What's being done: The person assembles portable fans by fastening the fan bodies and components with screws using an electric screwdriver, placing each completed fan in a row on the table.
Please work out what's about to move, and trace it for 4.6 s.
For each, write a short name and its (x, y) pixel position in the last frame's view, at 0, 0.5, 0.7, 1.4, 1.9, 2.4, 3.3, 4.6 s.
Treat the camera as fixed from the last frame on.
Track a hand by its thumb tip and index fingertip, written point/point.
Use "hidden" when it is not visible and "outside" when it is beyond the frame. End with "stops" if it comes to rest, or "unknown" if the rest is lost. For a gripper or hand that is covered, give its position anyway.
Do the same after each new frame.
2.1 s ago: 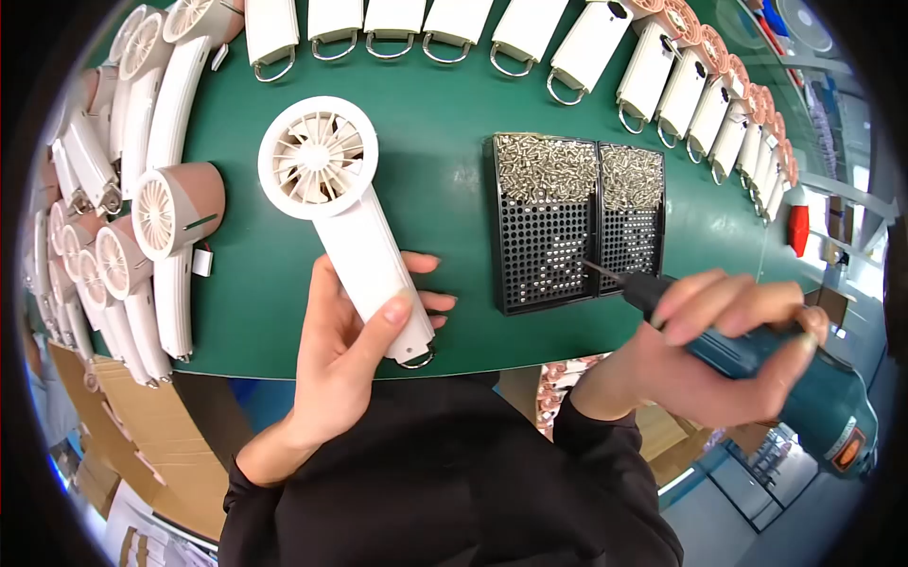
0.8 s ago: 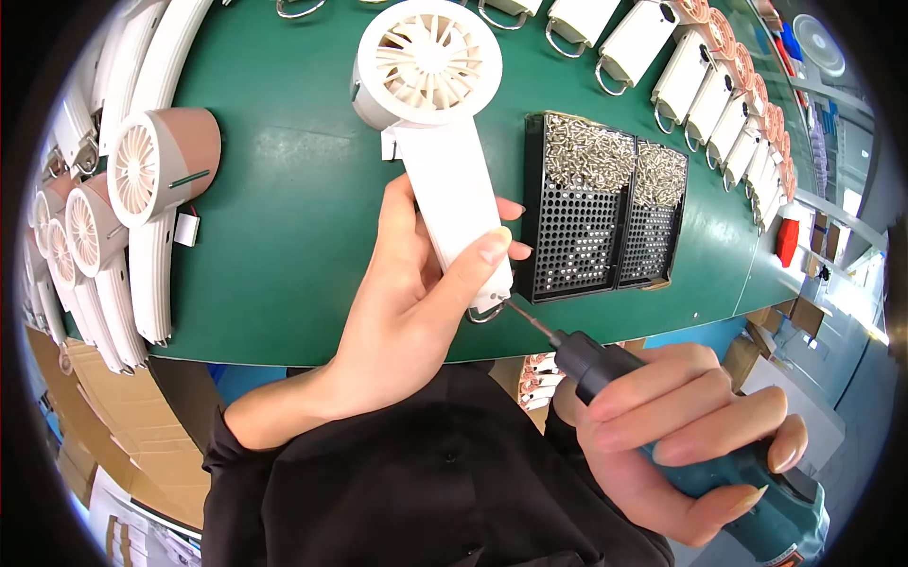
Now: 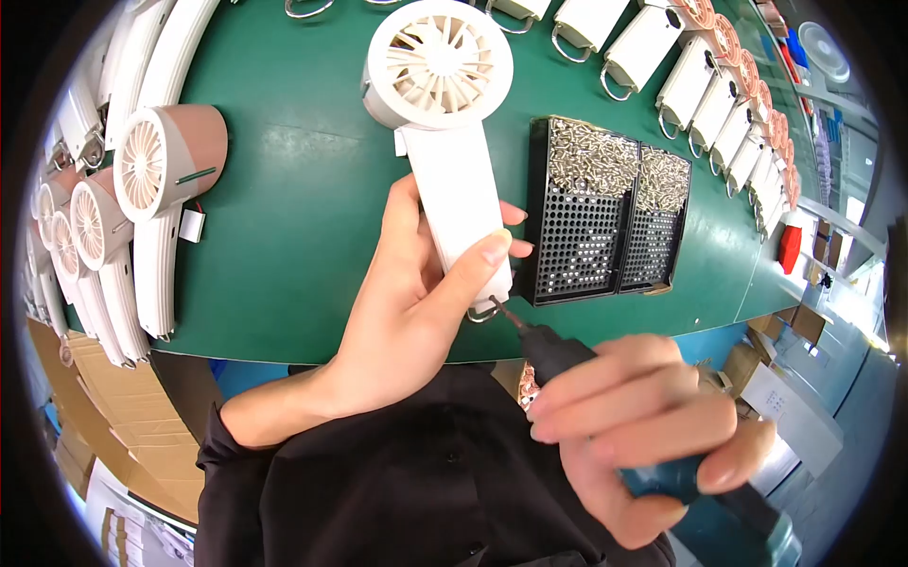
teal electric screwdriver: (667, 461) (770, 353) (766, 341) (766, 353) (707, 480) (680, 501) (639, 512) (615, 523)
white and pink handheld fan: (451, 163) (428, 228) (415, 268) (430, 266) (444, 278) stops
left hand: (493, 239)/(474, 181) (386, 300)/(386, 211) (367, 313)/(383, 246) (370, 319)/(449, 263) (377, 341)/(450, 293) (383, 333)/(449, 289) (372, 331)/(461, 294) (377, 333)/(465, 288)
right hand: (657, 544)/(731, 453) (792, 320)/(816, 284) (789, 306)/(799, 273) (798, 327)/(815, 292) (761, 563)/(821, 477) outside/(804, 500) outside/(770, 518) outside/(667, 520)

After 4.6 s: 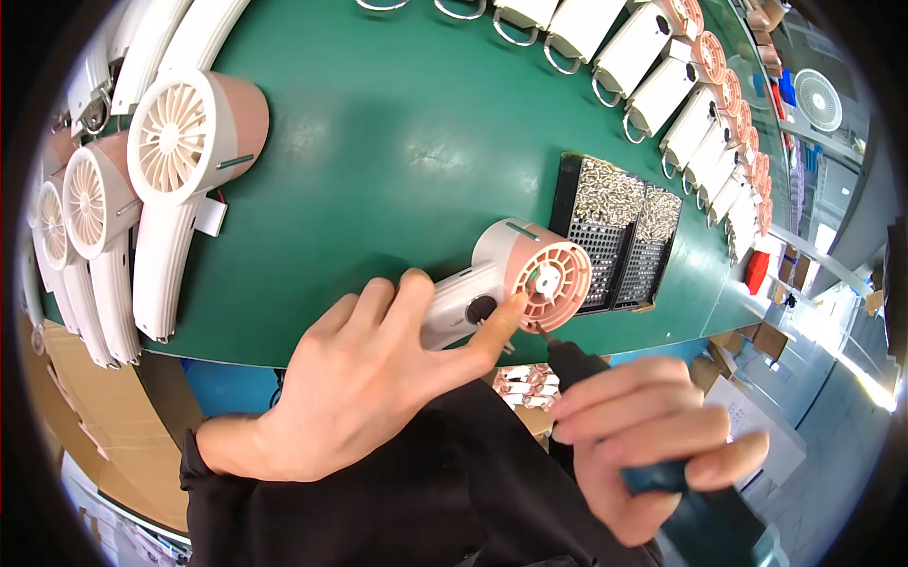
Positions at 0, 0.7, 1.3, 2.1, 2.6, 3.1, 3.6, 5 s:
teal electric screwdriver: (674, 475) (741, 366) (729, 440) (694, 463) (762, 403) (757, 346) (764, 371) (767, 440)
white and pink handheld fan: (482, 295) (461, 283) (469, 309) (479, 307) (463, 296) (453, 277) (462, 282) (477, 291)
left hand: (413, 342)/(509, 304) (407, 326)/(501, 286) (406, 357)/(507, 322) (415, 363)/(491, 322) (408, 345)/(503, 308) (419, 330)/(496, 284) (424, 331)/(508, 288) (429, 371)/(459, 289)
right hand: (647, 534)/(708, 466) (755, 351)/(768, 320) (765, 490)/(808, 437) (705, 467)/(753, 398) (797, 413)/(821, 375) (769, 320)/(770, 305) (783, 354)/(796, 340) (742, 391)/(772, 354)

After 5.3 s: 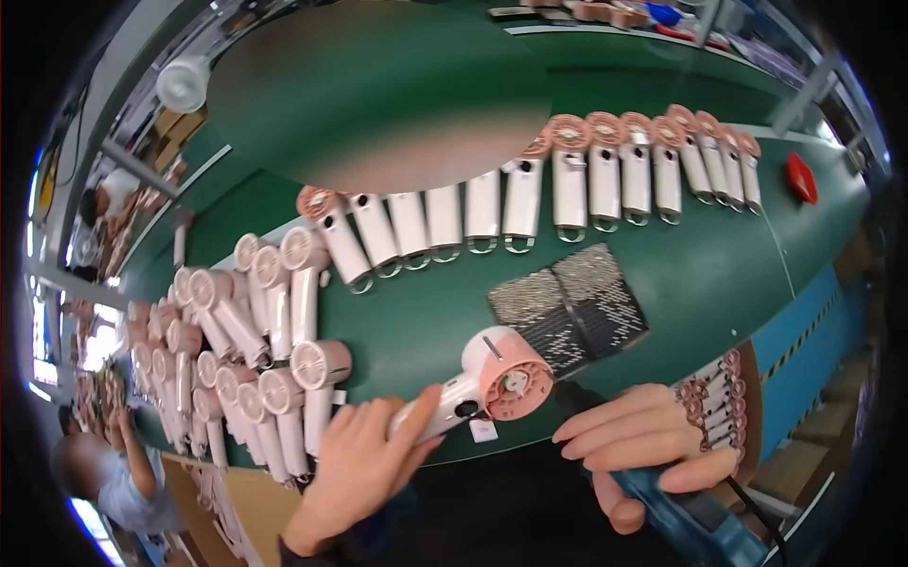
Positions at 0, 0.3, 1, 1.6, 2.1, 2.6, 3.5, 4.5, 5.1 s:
teal electric screwdriver: (660, 489) (765, 491) (785, 465) (743, 381) (698, 364) (686, 344) (631, 327) (509, 405) (612, 321)
white and pink handheld fan: (465, 394) (666, 291) (763, 259) (760, 246) stops
white and pink handheld fan: (196, 322) (196, 322) (196, 322) (196, 322) (195, 320) (264, 390) (446, 336) (443, 337) (442, 390)
left hand: (433, 439)/(437, 389) (633, 310)/(673, 270) (767, 275)/(743, 247) (412, 190)/(410, 173) (237, 308)/(214, 327) (258, 361)/(263, 344) (487, 366)/(462, 337) (485, 365)/(460, 337) (437, 419)/(416, 377)
right hand: (604, 499)/(686, 458) (750, 517)/(801, 487) (787, 437)/(794, 426) (741, 352)/(743, 342) (707, 323)/(691, 336) (703, 312)/(693, 287) (648, 293)/(634, 261) (506, 425)/(518, 379) (604, 291)/(614, 262)

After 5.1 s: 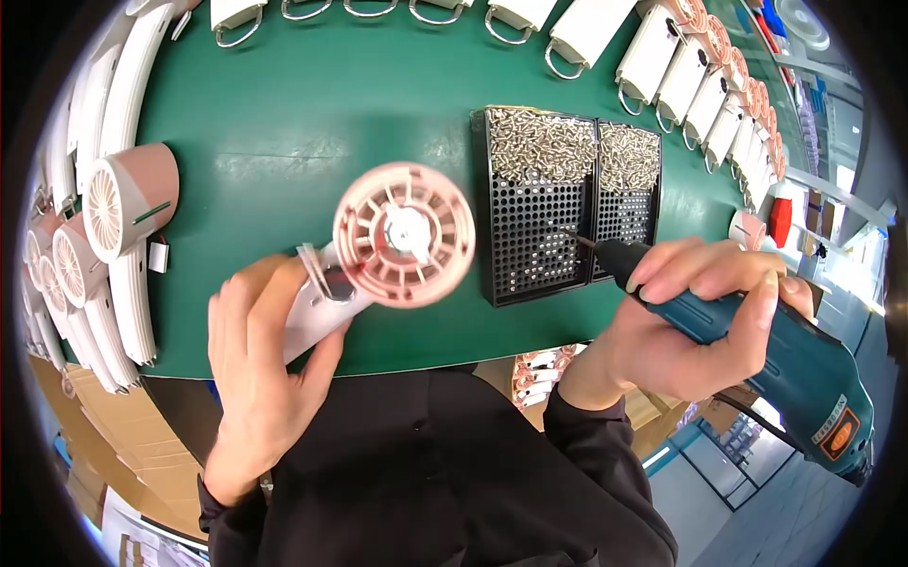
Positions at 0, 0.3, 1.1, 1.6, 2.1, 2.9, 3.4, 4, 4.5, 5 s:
teal electric screwdriver: (752, 340) (754, 342) (627, 544) outside (738, 390) (732, 394) (734, 404) outside outside (789, 394)
white and pink handheld fan: (348, 276) (353, 277) (376, 300) (381, 297) (386, 293) (383, 295) (384, 305) (374, 322) (365, 321) (390, 303)
left hand: (324, 317)/(301, 253) (326, 319)/(317, 243) (341, 339)/(395, 292) unknown
right hand: (777, 300)/(797, 268) (768, 294)/(790, 271) outside/(738, 541) outside/(604, 541) (768, 365)/(800, 317) (747, 339)/(762, 307) (777, 391)/(813, 344) unknown

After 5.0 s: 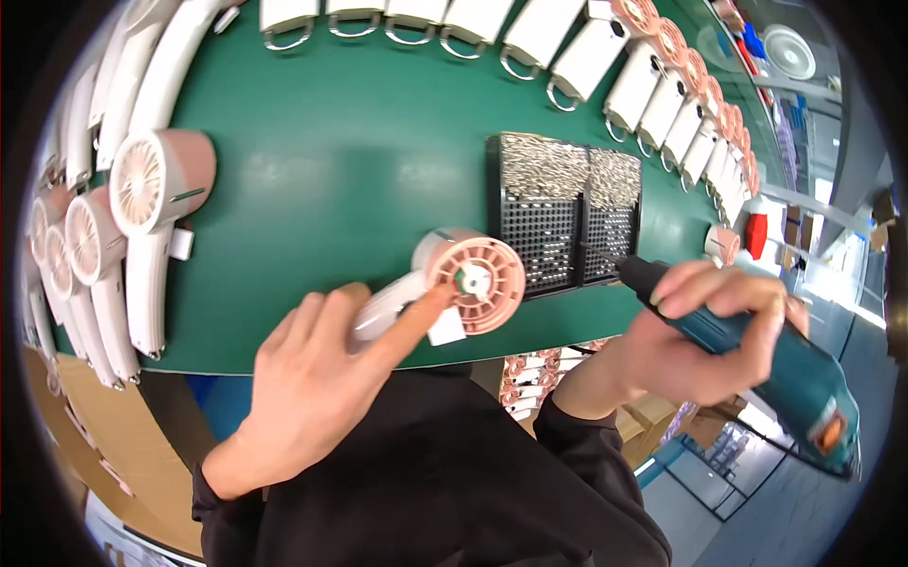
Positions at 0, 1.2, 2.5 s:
teal electric screwdriver: (759, 352) (751, 358) (793, 396)
white and pink handheld fan: (418, 293) (422, 264) (408, 287)
left hand: (369, 346)/(432, 294) (376, 321)/(439, 262) (381, 350)/(353, 279)
right hand: (781, 334)/(803, 297) (791, 358)/(796, 323) (728, 345)/(774, 304)

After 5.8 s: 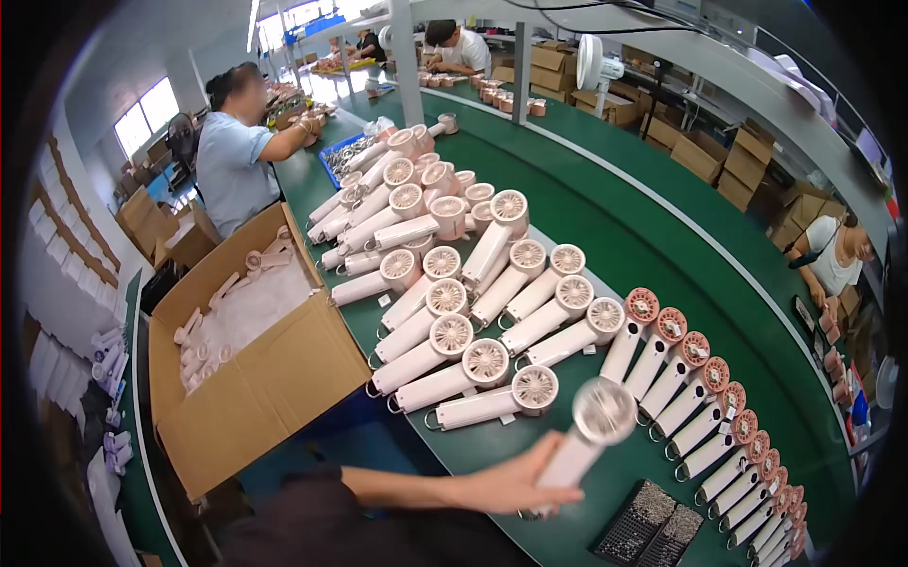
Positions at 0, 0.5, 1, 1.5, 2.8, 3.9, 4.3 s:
teal electric screwdriver: hidden hidden hidden (714, 539) (698, 565) (721, 564) (714, 551)
white and pink handheld fan: hidden hidden (592, 482) (589, 480) (611, 468) stops

